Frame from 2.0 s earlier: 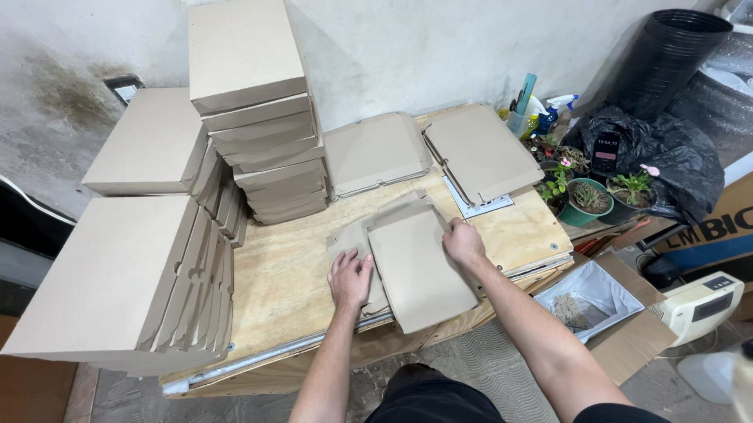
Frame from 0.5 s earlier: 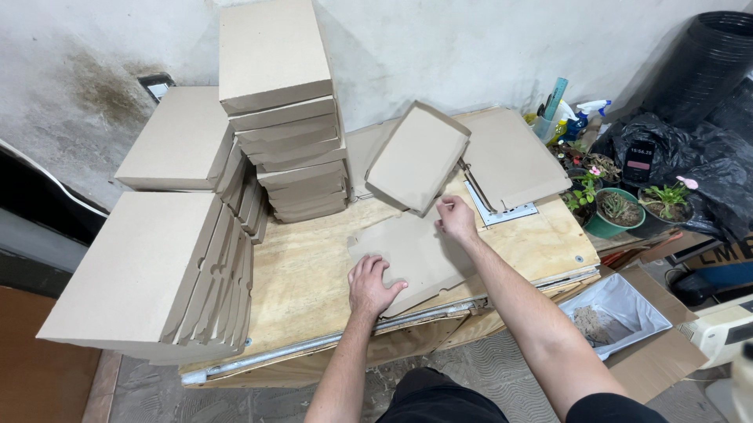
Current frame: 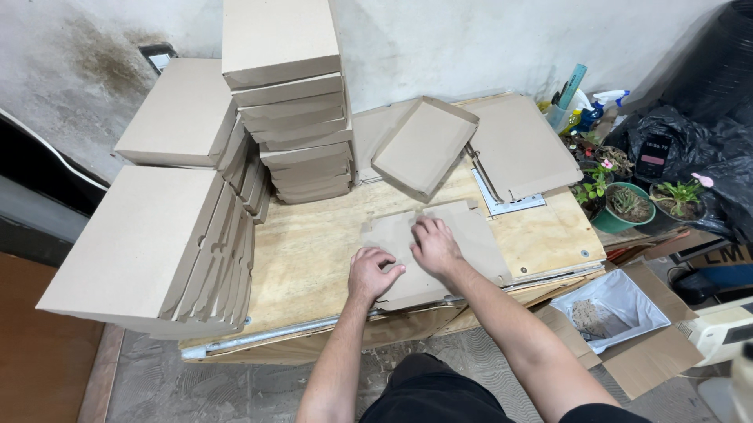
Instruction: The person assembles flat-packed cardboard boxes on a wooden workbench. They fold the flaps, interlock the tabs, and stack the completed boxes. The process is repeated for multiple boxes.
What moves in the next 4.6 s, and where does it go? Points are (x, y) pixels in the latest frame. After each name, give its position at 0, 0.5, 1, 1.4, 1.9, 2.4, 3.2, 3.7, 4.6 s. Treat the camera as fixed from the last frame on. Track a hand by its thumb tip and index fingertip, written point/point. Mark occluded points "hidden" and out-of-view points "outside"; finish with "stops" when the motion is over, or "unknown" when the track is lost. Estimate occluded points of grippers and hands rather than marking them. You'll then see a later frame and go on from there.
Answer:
left hand: (405, 268)/(396, 262) (384, 254)/(372, 245) (384, 254)/(373, 239) (386, 254)/(376, 237) (383, 252)/(373, 231) (375, 244)/(369, 226) (377, 239)/(380, 229) (381, 248)/(376, 236) (390, 271)/(379, 255)
right hand: (411, 246)/(412, 230) (388, 248)/(395, 223) (390, 249)/(384, 234) (389, 249)/(384, 233) (389, 249)/(385, 233) (389, 249)/(393, 235) (389, 250)/(388, 227) stops

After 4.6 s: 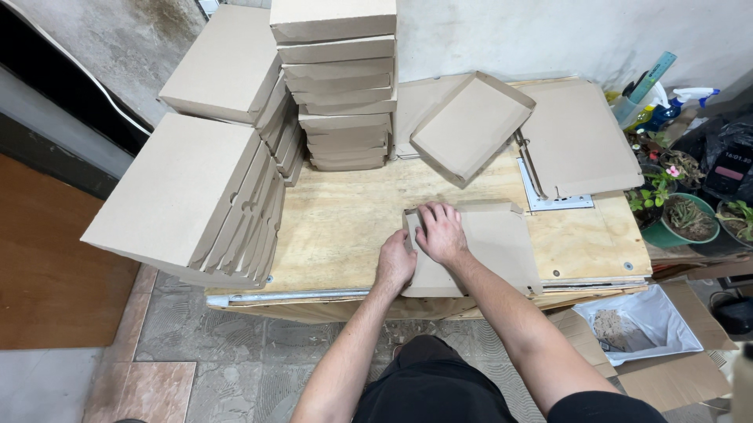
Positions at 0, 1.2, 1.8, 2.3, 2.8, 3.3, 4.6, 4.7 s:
cardboard box lid with thumb notch: (469, 249) (471, 258) (459, 260) (455, 255) (449, 253) stops
left hand: (415, 251)/(406, 233) (415, 240)/(403, 229) (386, 230)/(387, 224) (391, 227)/(392, 222) (390, 228)/(384, 220) (389, 229)/(382, 219) (389, 231)/(390, 211) (390, 231)/(389, 210)
right hand: (417, 229)/(419, 207) (472, 221)/(470, 209) (414, 244)/(409, 241) (408, 243)/(406, 229) (410, 236)/(405, 205) stops

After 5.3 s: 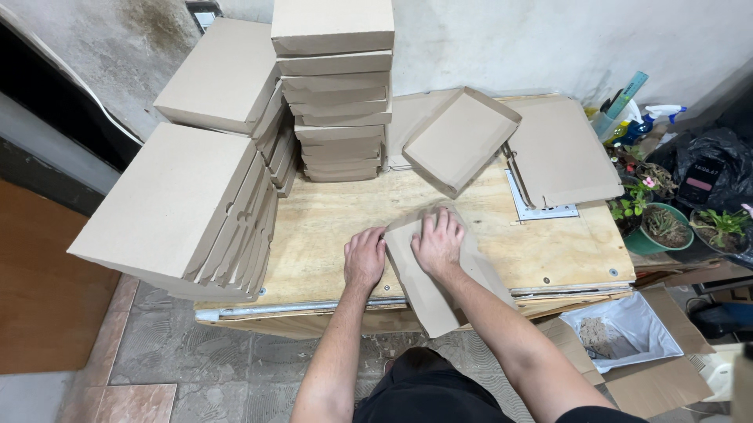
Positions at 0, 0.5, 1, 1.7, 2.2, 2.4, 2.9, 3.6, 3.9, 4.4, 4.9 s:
cardboard box lid with thumb notch: (447, 268) (456, 259) (442, 263) (441, 263) (441, 263) (440, 263) (441, 264) (440, 265) (441, 263) (440, 259) (429, 280)
left hand: (384, 241)/(385, 229) (380, 240)/(382, 241) (386, 242)/(385, 243) (376, 242)/(374, 223) (375, 241)/(383, 230) (373, 242)/(378, 230) (376, 243)/(380, 229) (380, 241)/(379, 234) (377, 241)/(376, 239) (385, 246)/(386, 246) (384, 244)/(385, 238)
right hand: (416, 235)/(426, 216) (428, 232)/(442, 217) (400, 251)/(402, 227) (395, 255)/(390, 236) (395, 255)/(390, 236) (395, 256)/(391, 236) (396, 257)/(393, 238) (401, 254)/(401, 237) (411, 249)/(413, 230) (461, 237)/(465, 222) (414, 244)/(407, 233)

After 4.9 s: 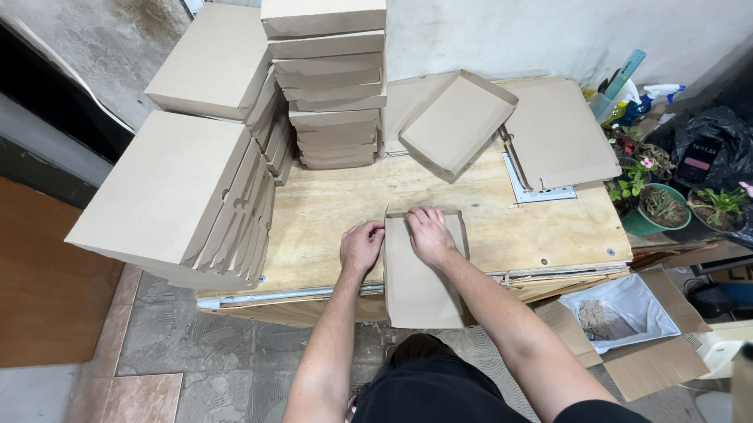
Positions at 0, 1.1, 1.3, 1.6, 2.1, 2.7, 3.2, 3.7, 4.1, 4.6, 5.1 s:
folded cardboard box base tray: (458, 125) (458, 125) (458, 125) (458, 125) (458, 125) (458, 125) (458, 125) (459, 134) (446, 167) (456, 235) (463, 236)
cardboard box lid with thumb notch: (428, 266) (426, 267) (428, 267) (428, 268) (427, 267) (428, 267) (421, 241) (379, 213) (383, 167) (439, 163) (459, 183)
left hand: (383, 231)/(383, 225) (378, 236)/(380, 216) (378, 237)/(380, 214) (378, 236)/(382, 214) (377, 235)/(384, 212) (375, 227)/(376, 214) (389, 242)/(384, 231) (335, 218)/(334, 216) (342, 187)/(339, 180) (391, 178)/(390, 169) (396, 203)/(411, 183)
right hand: (412, 229)/(406, 219) (403, 234)/(390, 220) (402, 234)/(389, 222) (403, 234)/(390, 222) (404, 235)/(396, 222) (411, 232)/(405, 218) (451, 198)/(443, 179) (446, 191)/(453, 177) (489, 197)/(482, 186) (502, 202)/(491, 194) (545, 142)/(520, 151)

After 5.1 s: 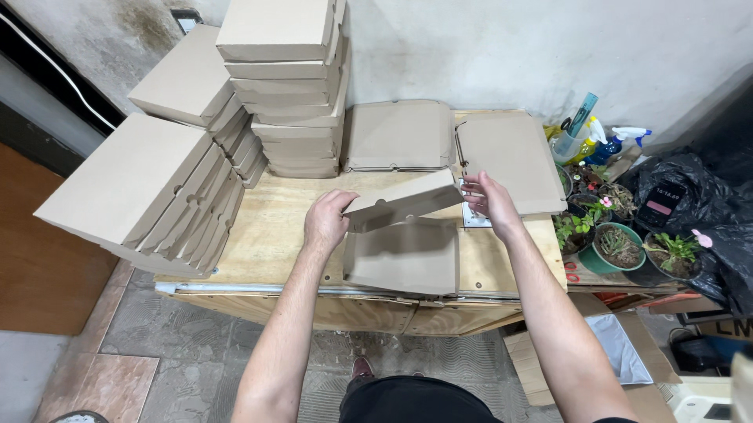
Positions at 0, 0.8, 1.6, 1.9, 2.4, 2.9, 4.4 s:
cardboard box lid with thumb notch: (402, 201) (419, 231) (391, 237) (394, 234) (396, 234) (397, 234) (390, 233)
left hand: (342, 214)/(358, 196) (368, 229)/(379, 217) (355, 265)/(340, 235) (344, 258)/(342, 234) (349, 257)/(346, 243) (356, 260)/(351, 247) (420, 276)/(429, 261)
right hand: (483, 170)/(467, 177) (476, 220)/(468, 214) (438, 254)/(456, 243) (431, 272)/(449, 246) (434, 260)/(446, 240) (438, 267)/(445, 247) (434, 271)/(446, 263)

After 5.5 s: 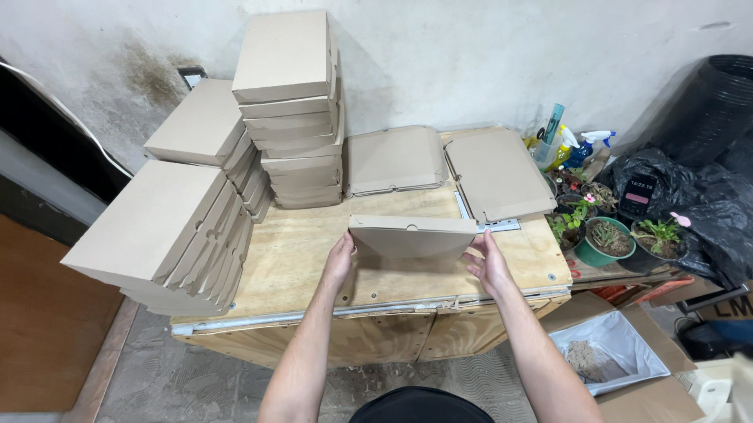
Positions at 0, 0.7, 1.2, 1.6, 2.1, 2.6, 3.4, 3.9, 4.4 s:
cardboard box lid with thumb notch: (413, 233) (395, 233) (333, 225) (242, 206) (122, 158) (184, 119) (200, 113) stops
left hand: (348, 228)/(354, 230) (351, 229)/(347, 229) (278, 248)/(254, 245) (171, 237)/(143, 230) (93, 182)/(43, 183) (167, 148)/(135, 147) (279, 173)/(285, 168) (398, 244)/(401, 243) (468, 240)/(465, 238)
right hand: (487, 229)/(468, 237) (444, 237)/(452, 209) (386, 209)/(387, 193) (307, 183)/(311, 169) (207, 173)/(205, 160) (212, 182)/(210, 166) (289, 196)/(287, 196) (423, 232)/(420, 228) (498, 244)/(494, 242)

